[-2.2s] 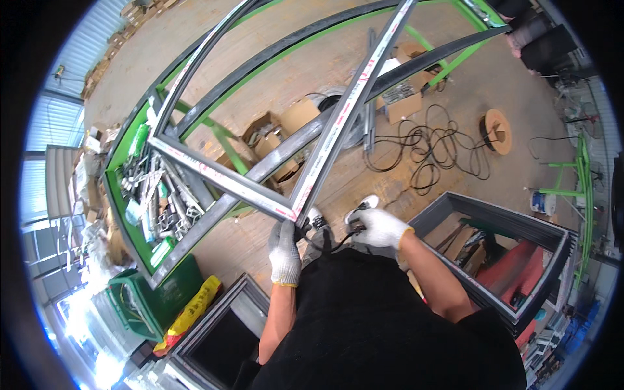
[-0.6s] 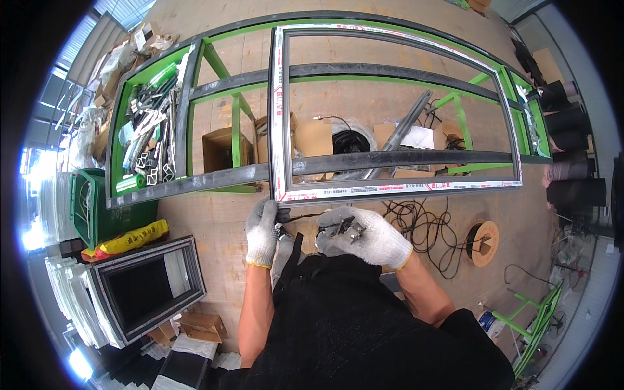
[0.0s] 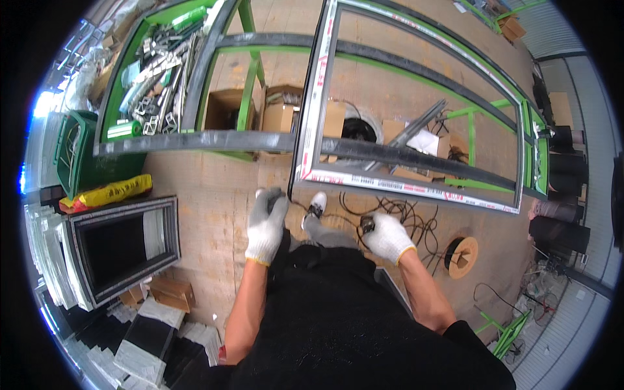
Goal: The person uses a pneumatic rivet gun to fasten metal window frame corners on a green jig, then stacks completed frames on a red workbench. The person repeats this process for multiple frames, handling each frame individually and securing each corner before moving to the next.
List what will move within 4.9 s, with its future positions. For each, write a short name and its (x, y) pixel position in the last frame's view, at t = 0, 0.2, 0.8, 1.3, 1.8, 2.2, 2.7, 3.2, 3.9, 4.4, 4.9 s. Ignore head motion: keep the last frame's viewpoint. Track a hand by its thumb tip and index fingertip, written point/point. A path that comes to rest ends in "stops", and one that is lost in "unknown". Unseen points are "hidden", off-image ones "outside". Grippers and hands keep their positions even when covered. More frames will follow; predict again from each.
yellow and black cutting pliers: (368, 225) (365, 232) (329, 209) (313, 206) (312, 205) (320, 222) (361, 163) (347, 173) (290, 190) (291, 179) (288, 182)
long black rubber seal strip: (295, 203) (299, 200) (294, 193) (292, 191) (293, 191) (298, 190) (300, 195) (302, 200) (304, 197) (313, 186) (307, 183)
left hand: (283, 198)/(279, 189) (285, 197)/(285, 186) (287, 202)/(291, 196) (284, 201)/(288, 193) (285, 199)/(290, 193) (292, 195)/(292, 194) (302, 209)/(299, 204) (315, 203)/(316, 203) (314, 205)/(310, 202) (326, 190)/(327, 191) (313, 186)/(318, 186)
right hand: (366, 232)/(369, 223) (353, 235)/(352, 226) (347, 227)/(333, 205) (314, 220)/(316, 195) (329, 218)/(318, 198) (337, 241)/(328, 227) (359, 178)/(357, 153) (352, 182)/(353, 167) (305, 186)/(293, 183) (305, 177)/(295, 163) (303, 177)/(292, 167)

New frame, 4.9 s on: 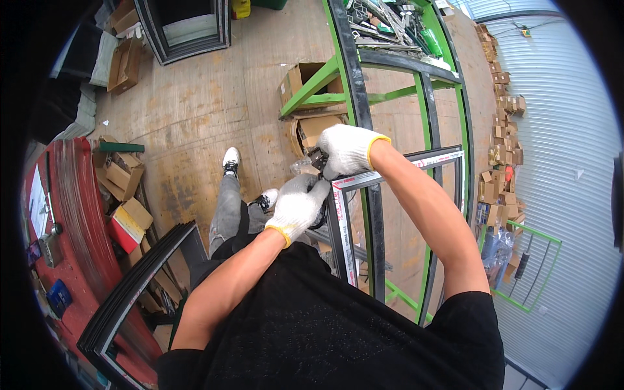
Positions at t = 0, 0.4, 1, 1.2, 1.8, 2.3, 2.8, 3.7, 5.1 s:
metal window frame with white printed tape: (408, 249) (408, 249) (408, 249) (408, 249) (408, 249) (408, 249) (394, 250) (400, 256) (386, 242)
yellow and black cutting pliers: (319, 159) (334, 150) (340, 156) (344, 155) (339, 154) (384, 224) (261, 246) (268, 211) (289, 267)
long black rubber seal strip: (323, 177) (326, 173) (308, 174) (316, 171) (310, 165) (257, 192) (268, 182) (286, 178) (275, 222)
left hand: (324, 184)/(318, 188) (323, 171)/(319, 169) (320, 174)/(316, 171) (334, 173)/(321, 174) (335, 170)/(322, 169) (326, 162)/(316, 168) (340, 166)/(330, 167) (308, 179)/(305, 176) (271, 64)/(271, 67)
right hand: (332, 172)/(333, 159) (347, 163)/(344, 152) (352, 166)/(354, 158) (352, 168)/(355, 157) (348, 171)/(350, 157) (378, 227)/(384, 206) (251, 238)/(262, 236) (266, 195)/(256, 197) (313, 276)/(310, 278)

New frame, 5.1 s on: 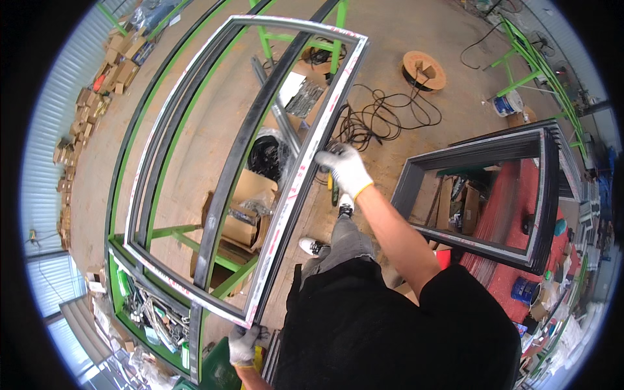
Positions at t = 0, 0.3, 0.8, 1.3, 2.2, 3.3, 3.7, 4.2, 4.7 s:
metal window frame with white printed tape: (229, 151) (231, 156) (243, 142) (254, 124) (252, 130) (210, 145) (212, 121) (214, 124) (211, 147)
yellow and black cutting pliers: (331, 177) (329, 192) (333, 164) (376, 76) (361, 115) (360, 107) (360, 156) (367, 173) (375, 157)
long black rubber seal strip: (320, 177) (313, 183) (315, 163) (323, 177) (323, 177) (323, 177) (325, 190) (327, 206) (313, 234)
left hand: (254, 329)/(254, 325) (213, 333)/(203, 317) (315, 167)/(296, 158) (300, 199)/(285, 193) (302, 200)/(287, 194) (278, 189)/(284, 192) (313, 200)/(317, 197) (296, 232)/(306, 226) (270, 274)/(279, 266)
right hand: (316, 157)/(322, 149) (310, 181)/(311, 176) (317, 159)/(318, 154) (362, 80)/(365, 84) (349, 99)/(349, 99) (360, 118)/(352, 107) (357, 177)/(342, 172) (361, 195)/(345, 190) (380, 158)/(375, 152)

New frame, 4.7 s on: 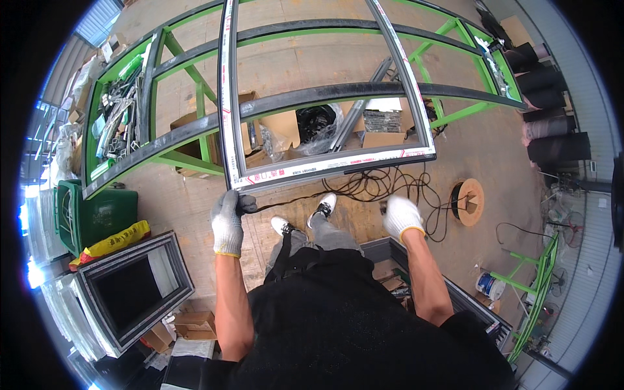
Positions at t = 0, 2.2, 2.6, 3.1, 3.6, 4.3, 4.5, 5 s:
metal window frame with white printed tape: (317, 68) (280, 77) stops
yellow and black cutting pliers: (386, 209) (348, 216) (305, 218) (268, 205) (265, 206) (277, 209) (283, 211) (214, 170)
long black rubber seal strip: (278, 204) (269, 186) (279, 184) (284, 190) (286, 189) (293, 183) (296, 182) (295, 167)
left hand: (230, 191)/(242, 193) (237, 201)/(249, 203) (240, 206)/(246, 202) (238, 211)/(242, 202) (237, 211)/(241, 203) (245, 199)/(247, 199) (245, 206)/(249, 201) (259, 207)/(262, 206)
right hand: (389, 214)/(389, 206) (346, 220)/(341, 216) (317, 235)/(303, 221) (276, 212)/(264, 198) (274, 212)/(259, 196) (294, 218)/(286, 214) (297, 221)/(275, 209) (222, 180)/(217, 172)

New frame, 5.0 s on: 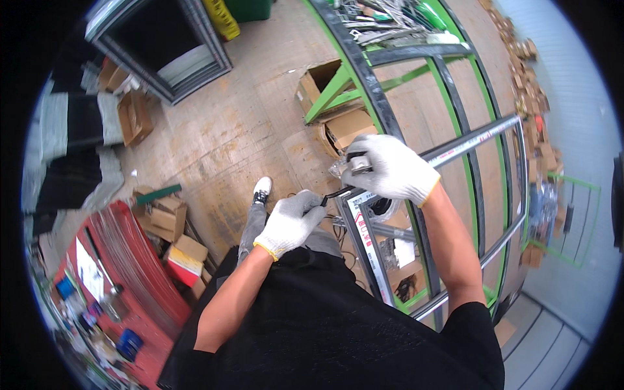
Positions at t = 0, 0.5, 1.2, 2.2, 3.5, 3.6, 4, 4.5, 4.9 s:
metal window frame with white printed tape: (458, 219) (458, 219) (458, 219) (458, 219) (458, 219) (458, 219) (473, 226) (450, 232) (450, 236)
yellow and black cutting pliers: (359, 164) (337, 172) (341, 169) (343, 169) (366, 158) (372, 156) (412, 245) (310, 253) (319, 230)
long black rubber seal strip: (331, 195) (334, 190) (344, 188) (342, 186) (349, 175) (330, 178) (318, 206) (320, 209) (326, 233)
left hand: (320, 211)/(318, 209) (332, 206)/(326, 201) (343, 201)/(336, 199) (338, 195)/(333, 191) (347, 178)/(338, 178) (340, 173)/(335, 171) (329, 198)/(330, 194) (320, 198)/(320, 196) (320, 207)/(321, 205)
right hand: (352, 177)/(355, 164) (340, 187)/(338, 176) (350, 184)/(352, 174) (356, 178)/(355, 168) (376, 172)/(381, 158) (384, 170)/(382, 157) (407, 247)/(412, 235) (305, 241)/(303, 241) (328, 217)/(326, 219)

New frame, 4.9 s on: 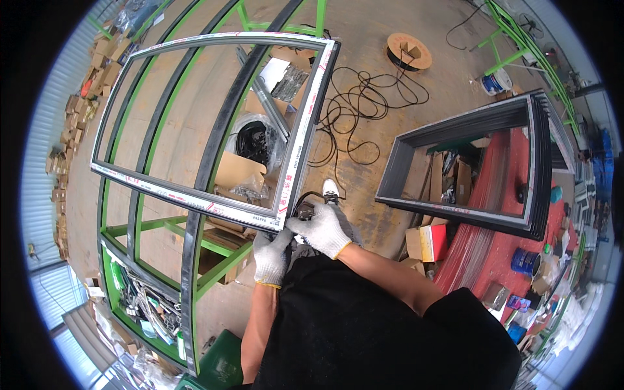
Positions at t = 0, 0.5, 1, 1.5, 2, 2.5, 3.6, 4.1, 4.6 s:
metal window frame with white printed tape: (205, 117) (212, 125) (205, 126) (209, 135) (215, 145) (211, 139) stops
yellow and black cutting pliers: (305, 214) (328, 137) (326, 157) (318, 203) (348, 214) (340, 199) (332, 178) (329, 181) (357, 195)
long black rubber seal strip: (305, 197) (315, 152) (317, 148) (307, 192) (314, 188) (315, 189) (311, 186) (310, 185) (321, 176)
left hand: (289, 228)/(289, 225) (284, 238)/(281, 234) (286, 238)/(285, 235) (256, 274)/(254, 267) (261, 291)/(256, 267) (322, 210)/(312, 184) (300, 190)/(301, 180) (295, 189)/(301, 180) (298, 210)/(309, 197)
right hand: (290, 221)/(294, 215) (313, 138)/(320, 127) (314, 135)/(317, 133) (303, 194)/(305, 186) (351, 233)/(341, 217) (350, 215)/(337, 189) (352, 178)/(330, 173) (340, 185)/(324, 179) (361, 212)/(344, 202)

